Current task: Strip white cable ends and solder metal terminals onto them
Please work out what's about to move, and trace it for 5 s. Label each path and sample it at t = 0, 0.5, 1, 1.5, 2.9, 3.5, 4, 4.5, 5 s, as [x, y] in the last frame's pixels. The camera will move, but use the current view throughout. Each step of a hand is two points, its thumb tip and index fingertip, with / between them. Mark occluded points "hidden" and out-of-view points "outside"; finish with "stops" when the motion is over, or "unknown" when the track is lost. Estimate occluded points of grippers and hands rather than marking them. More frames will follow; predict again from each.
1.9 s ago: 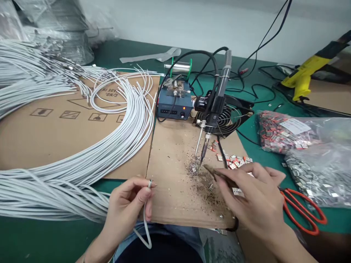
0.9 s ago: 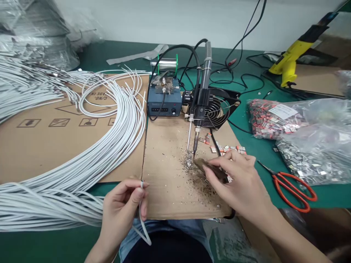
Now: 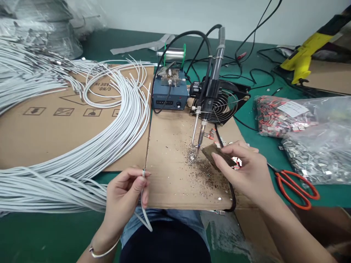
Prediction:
white cable: [144, 212] [142, 214] [151, 214] [166, 203] [168, 185] stops
brown cleaning sponge: [214, 156] [211, 160] [248, 133] stops
small metal terminal: hidden hidden [210, 173] [214, 175] [197, 152] stops
left hand: [148, 177]/[146, 179] [148, 175]/[145, 179] [163, 178]/[158, 178] [191, 171]/[193, 175] [194, 157]/[197, 159] [195, 156]/[198, 157] [195, 156]/[197, 157] [195, 156]/[197, 156] [196, 155]/[194, 161]
right hand: [213, 156]/[216, 161] [212, 160]/[208, 163] [225, 171]/[222, 173] [213, 173]/[214, 178] [198, 152]/[198, 154] [200, 151]/[199, 154] [199, 152]/[200, 152] [197, 156]/[198, 153] [199, 156]/[199, 155]

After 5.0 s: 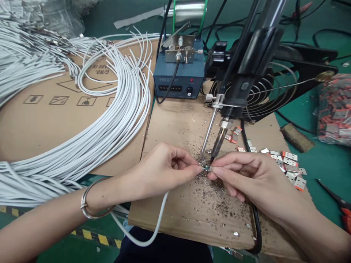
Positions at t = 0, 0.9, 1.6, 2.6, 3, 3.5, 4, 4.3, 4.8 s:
right hand: [210, 173]/[210, 171] [210, 170]/[209, 169] [211, 170]/[211, 171] [211, 170]/[210, 172] [210, 170]/[211, 172] [209, 175]/[212, 172] [201, 181]/[207, 175] [208, 174]/[211, 172] [213, 170]/[213, 172]

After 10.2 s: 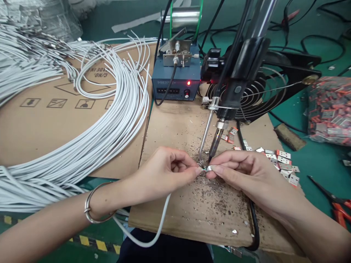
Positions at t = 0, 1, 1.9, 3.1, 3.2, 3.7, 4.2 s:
white cable: [163, 215] [163, 230] hidden hidden [140, 218] stops
brown cleaning sponge: [290, 137] [290, 137] [290, 137] [292, 130] [308, 129] [235, 186] [226, 181]
small metal terminal: [208, 169] [234, 223] hidden hidden hidden hidden hidden
left hand: [203, 173]/[200, 180] [226, 240]/[224, 240] outside/[197, 253] [133, 252]/[153, 255] [92, 214]/[108, 220] [47, 183]/[51, 183] [39, 187]/[45, 185]
right hand: [209, 173]/[209, 170] [237, 223]/[232, 231] outside/[322, 251] [287, 127]/[288, 124] [292, 133]/[291, 129] [227, 185]/[221, 183] [228, 181]/[220, 178]

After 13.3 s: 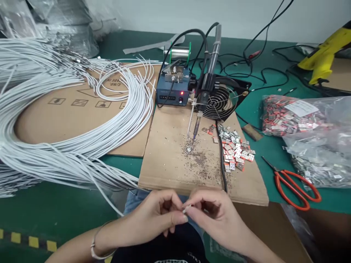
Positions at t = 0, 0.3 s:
white cable: [114, 207] [121, 205]
right hand: [184, 209]/[186, 218] [198, 192]/[205, 209]

